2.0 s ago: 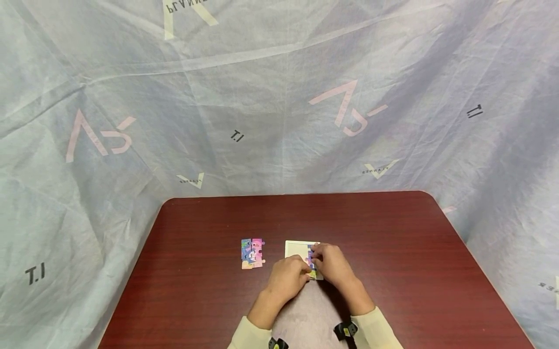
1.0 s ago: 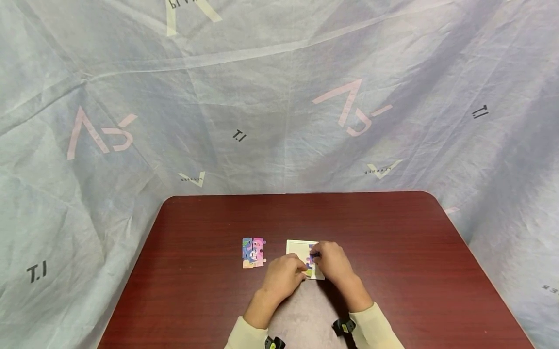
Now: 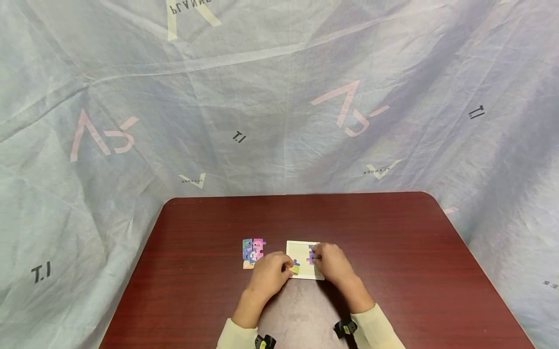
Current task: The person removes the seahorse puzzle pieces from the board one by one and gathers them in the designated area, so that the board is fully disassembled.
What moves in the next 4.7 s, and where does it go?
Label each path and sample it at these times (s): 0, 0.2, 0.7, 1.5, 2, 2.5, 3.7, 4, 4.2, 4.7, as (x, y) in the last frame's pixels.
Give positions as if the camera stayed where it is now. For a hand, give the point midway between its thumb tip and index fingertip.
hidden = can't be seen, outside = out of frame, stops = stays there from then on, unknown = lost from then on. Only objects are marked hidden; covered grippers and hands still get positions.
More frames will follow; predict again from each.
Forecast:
yellow and blue puzzle piece: (295, 268) (292, 266) (285, 262) (273, 260) stops
left hand: (295, 270) (292, 267) (287, 262) (274, 260) (270, 261) (270, 262) (278, 261) (294, 266) (303, 268) (311, 265)

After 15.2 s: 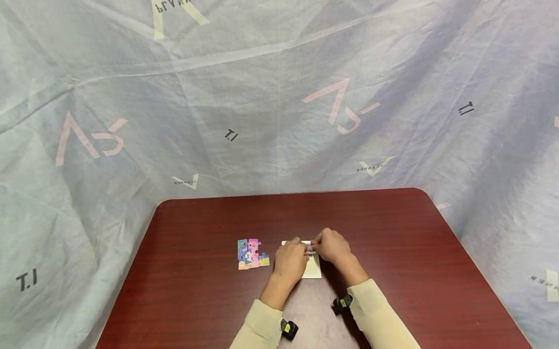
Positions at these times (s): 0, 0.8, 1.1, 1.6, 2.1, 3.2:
purple and blue puzzle piece with a pink tab: (310, 251) (309, 251) (309, 250) (305, 252) (300, 252) (287, 242)
left hand: (310, 256) (308, 255) (309, 255) (307, 254) (303, 251) (290, 245)

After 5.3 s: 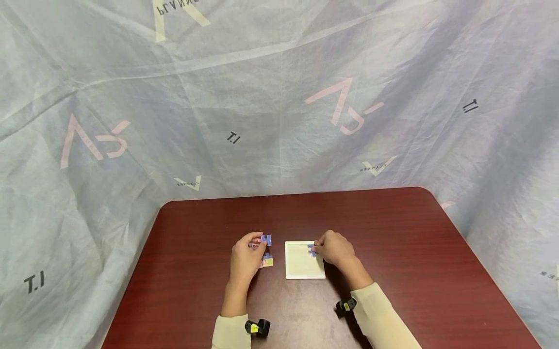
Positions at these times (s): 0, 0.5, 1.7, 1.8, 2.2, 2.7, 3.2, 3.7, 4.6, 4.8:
purple and blue puzzle piece with a pink tab: (266, 239) (266, 245) (268, 251) stops
left hand: (267, 238) (267, 241) (269, 246) (269, 246) (269, 246) (269, 246) (281, 247) (295, 253) (299, 265) (299, 265)

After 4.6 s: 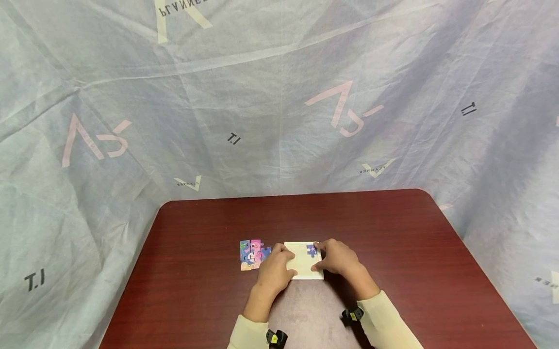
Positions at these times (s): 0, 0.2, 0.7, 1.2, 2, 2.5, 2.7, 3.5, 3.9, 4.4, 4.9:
left hand: (298, 265) (298, 266) (300, 263) (311, 257) stops

